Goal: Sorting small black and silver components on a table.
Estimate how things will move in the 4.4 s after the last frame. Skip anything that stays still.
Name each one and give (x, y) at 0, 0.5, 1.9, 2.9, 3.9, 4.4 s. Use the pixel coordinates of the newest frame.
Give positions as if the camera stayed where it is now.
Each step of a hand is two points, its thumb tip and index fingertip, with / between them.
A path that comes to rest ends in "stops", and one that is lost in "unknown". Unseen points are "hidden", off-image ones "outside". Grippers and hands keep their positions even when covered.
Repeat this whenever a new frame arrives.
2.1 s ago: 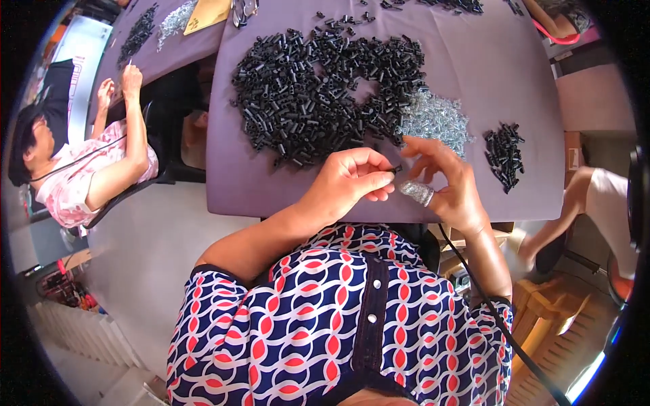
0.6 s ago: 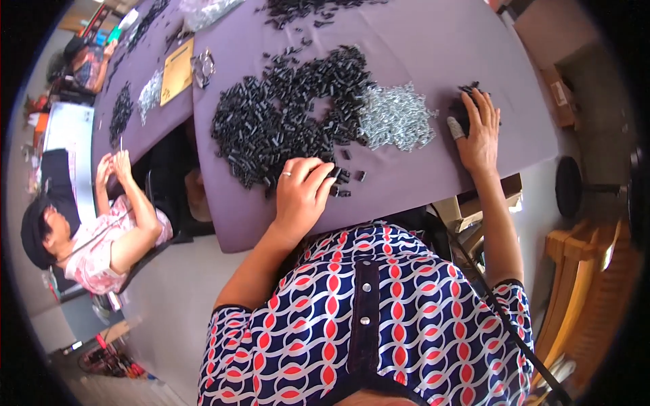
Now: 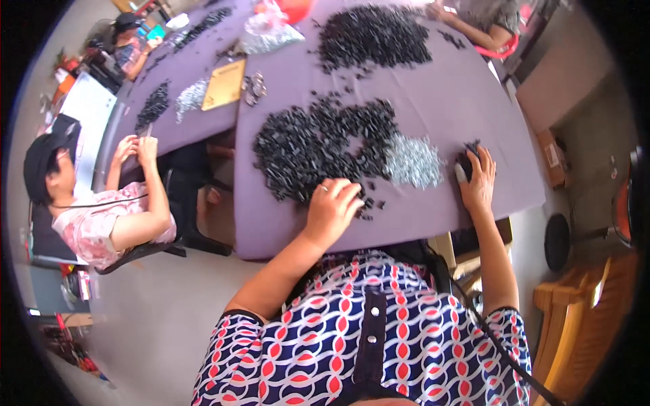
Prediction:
small black plastic tube: hidden hidden (304, 143) (385, 214) (366, 212) (369, 214)
left hand: (360, 202)/(357, 188) (357, 198)/(356, 193) (351, 195)/(351, 184) (353, 212)/(362, 211) (359, 212)/(364, 210) (363, 216)/(368, 210)
right hand: (460, 168)/(470, 151) (467, 178)/(470, 152) (472, 168)/(474, 154) (453, 192)/(446, 177) (407, 192)/(400, 185) (412, 194)/(402, 184)

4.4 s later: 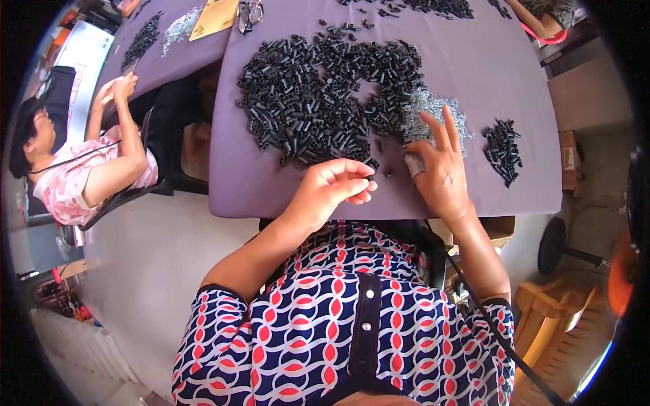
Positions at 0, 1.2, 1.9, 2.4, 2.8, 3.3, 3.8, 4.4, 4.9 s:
small black plastic tube: (370, 179) (376, 174) (385, 184) (385, 194) (377, 189) (367, 184) (355, 183) stops
left hand: (361, 180)/(369, 173) (373, 177)/(378, 169) (379, 186)/(383, 178) (381, 197)/(383, 194) (379, 201)/(379, 201) (363, 187)/(364, 186) (350, 187)/(353, 182) stops
right hand: (425, 163)/(416, 149) (399, 190)/(404, 183) (396, 194)/(403, 186) (399, 203)/(400, 193) (396, 218)/(379, 195) (415, 156)/(409, 146) (388, 162)/(379, 149) (407, 157)/(391, 143) (384, 158)/(367, 144)

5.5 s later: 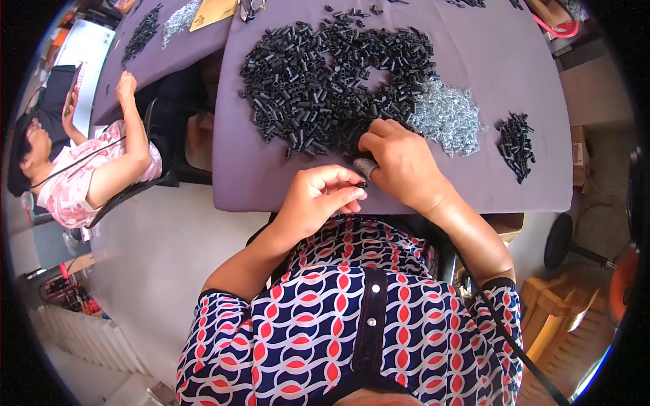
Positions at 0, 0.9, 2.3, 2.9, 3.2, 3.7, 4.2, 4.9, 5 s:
small black plastic tube: (363, 185) hidden (390, 189) (386, 188) (386, 181) (399, 189) (432, 169) hidden hidden
right hand: (373, 161)/(369, 151) (397, 183)/(392, 171) (419, 191)/(404, 153) (397, 198)/(397, 186) (404, 198)/(403, 161) (395, 195)/(404, 180) (427, 171)/(437, 146) (433, 163)/(425, 144) (429, 164)/(410, 141)

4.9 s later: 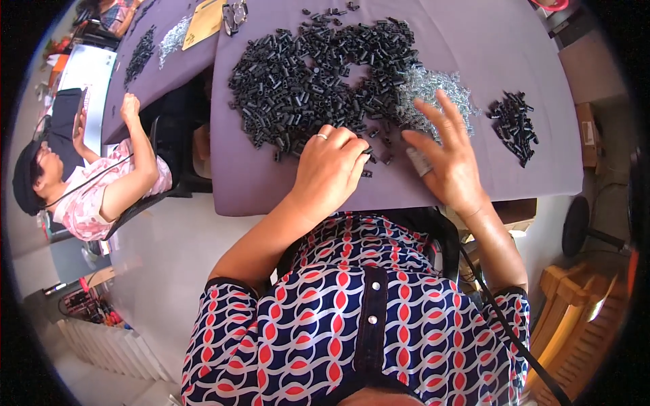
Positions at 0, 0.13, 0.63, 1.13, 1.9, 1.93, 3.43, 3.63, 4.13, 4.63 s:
small black plastic tube: hidden hidden hidden (331, 143) (340, 157) (344, 160) (409, 148) (408, 151) (395, 159) (394, 170)
small black plastic cap: hidden hidden hidden hidden hidden hidden hidden (384, 148) (388, 160) (386, 170)
left hand: (363, 156)/(362, 146) (355, 155)/(355, 145) (364, 155)/(363, 146) (332, 147)/(328, 139) (338, 164)/(340, 150) (340, 167)/(344, 152) (373, 141)/(373, 132) (383, 157)/(382, 144) (385, 169)/(389, 156) (382, 176)/(384, 165)
right hand: (425, 153)/(414, 134) (421, 154)/(398, 133) (414, 154)/(401, 139) (415, 156)/(398, 138) (381, 157)/(375, 142) (380, 167)/(377, 151) (424, 162)/(415, 145) (417, 164)/(414, 148) (406, 168)/(405, 156) (408, 178)/(404, 164)

